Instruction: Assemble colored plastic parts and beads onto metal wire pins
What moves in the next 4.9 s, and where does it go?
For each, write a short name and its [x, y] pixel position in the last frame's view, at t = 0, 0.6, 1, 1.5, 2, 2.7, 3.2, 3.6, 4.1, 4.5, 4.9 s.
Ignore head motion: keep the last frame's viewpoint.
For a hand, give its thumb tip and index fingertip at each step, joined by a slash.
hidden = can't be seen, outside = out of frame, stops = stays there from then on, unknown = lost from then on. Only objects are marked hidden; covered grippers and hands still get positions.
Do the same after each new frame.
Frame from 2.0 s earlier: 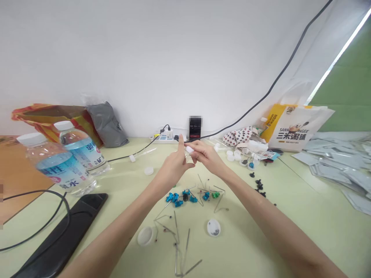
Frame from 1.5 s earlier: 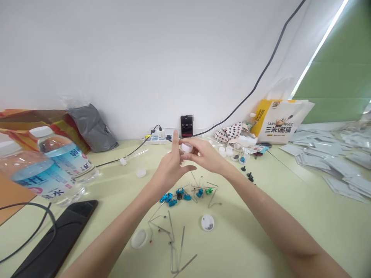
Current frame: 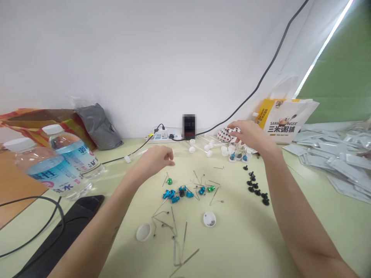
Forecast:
green metallic spool-shaped part: [169, 181] [175, 168] [184, 158] [186, 190] [193, 193] [202, 208] [205, 216] [205, 214] [197, 201] [200, 202] [196, 201]
black thumb screw: [245, 168] [245, 168] [244, 166] [242, 165] [230, 168] [226, 190] [222, 211] [221, 198] [230, 173] [228, 177] [224, 184]
left hand: [175, 163]/[172, 164] [174, 173]/[172, 173] [186, 159]/[185, 160] [190, 193]/[187, 192] [192, 190]/[195, 189] [205, 212]/[204, 203] [209, 225]/[211, 215] [210, 221]/[209, 212] [201, 204]/[201, 201] [201, 203]/[201, 200] [197, 199]/[197, 198]
right hand: [233, 132]/[228, 131] [242, 143]/[245, 146] [242, 164]/[246, 164] [239, 168]/[241, 163] [231, 164]/[228, 167] [220, 200]/[209, 194] [220, 218]/[219, 210] [222, 205]/[221, 197] [230, 175]/[230, 171] [228, 180]/[226, 175] [224, 189]/[223, 184]

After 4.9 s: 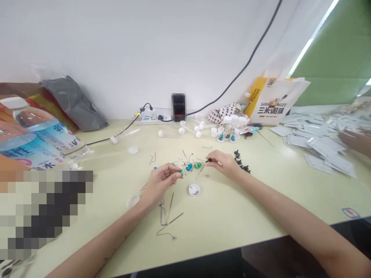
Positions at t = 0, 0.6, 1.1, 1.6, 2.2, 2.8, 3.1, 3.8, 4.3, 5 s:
green metallic spool-shaped part: [180, 174] [186, 181] [191, 190] stops
black thumb screw: [209, 160] [205, 176] [201, 185] [201, 190] stops
left hand: [182, 173]/[182, 173] [189, 187]/[190, 181] [193, 195]/[197, 187] [193, 198]/[197, 188] [194, 196]/[196, 189] stops
right hand: [209, 165]/[209, 161] [207, 183]/[205, 174] [203, 193]/[202, 184] [202, 198]/[201, 190] [202, 195]/[202, 190] [204, 194]/[201, 189] [204, 194]/[201, 189] [203, 198]/[199, 188] [202, 198]/[200, 188] [200, 197]/[199, 189]

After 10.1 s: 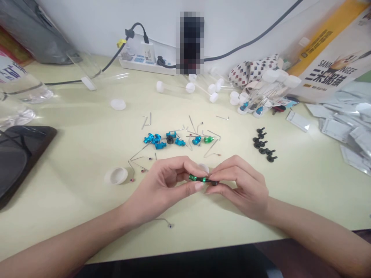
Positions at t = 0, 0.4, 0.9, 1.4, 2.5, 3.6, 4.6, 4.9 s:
green metallic spool-shaped part: [198, 178] [200, 182] [197, 178] [198, 178] [196, 179] [193, 171] [196, 177] [196, 177]
black thumb screw: [212, 181] [214, 180] [213, 177] [212, 178] [211, 179] [207, 172] [209, 178] [210, 178]
left hand: [203, 187]/[206, 181] [204, 195]/[208, 181] [203, 188]/[205, 176] [205, 189]/[205, 176] [202, 188]/[206, 178] [202, 176]/[201, 171] [201, 185]/[203, 177] [203, 185]/[203, 176]
right hand: [210, 190]/[212, 181] [213, 189]/[212, 175] [218, 183]/[213, 173] [220, 180]/[214, 180] [214, 186]/[212, 178] [213, 182]/[207, 169] [215, 187]/[207, 179] [215, 187]/[205, 177]

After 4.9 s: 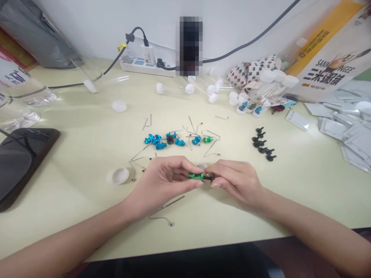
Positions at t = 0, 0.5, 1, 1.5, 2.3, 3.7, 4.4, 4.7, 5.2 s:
green metallic spool-shaped part: [196, 176] [192, 168] [193, 170] [193, 169] [192, 169] [189, 164] [191, 168] [189, 165] [189, 164]
black thumb screw: [209, 177] [206, 170] [207, 173] [207, 171] [206, 170] [203, 166] [205, 169] [203, 166] [203, 165]
left hand: [202, 183]/[202, 175] [201, 176]/[199, 170] [200, 178]/[199, 170] [200, 177]/[199, 169] [199, 176]/[199, 169] [197, 172]/[195, 163] [199, 175]/[197, 166] [197, 172]/[195, 164] [196, 171]/[194, 163]
right hand: [214, 186]/[205, 176] [221, 187]/[210, 164] [219, 192]/[209, 170] [232, 193]/[208, 165] [241, 191]/[209, 163] [249, 165]/[208, 165] [248, 163]/[208, 167] [253, 166]/[207, 162] [252, 162]/[209, 162]

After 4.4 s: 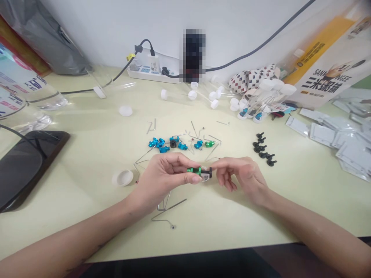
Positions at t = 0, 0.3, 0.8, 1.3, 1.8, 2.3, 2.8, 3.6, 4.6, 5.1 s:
right hand: [248, 167]/[210, 171] [254, 169]/[209, 166] [253, 166]/[211, 166] [256, 172]/[209, 163] [252, 170]/[210, 172] [255, 176]/[209, 161] [248, 173]/[209, 170] [252, 174]/[210, 160] [253, 179]/[212, 160] [250, 182]/[209, 169]

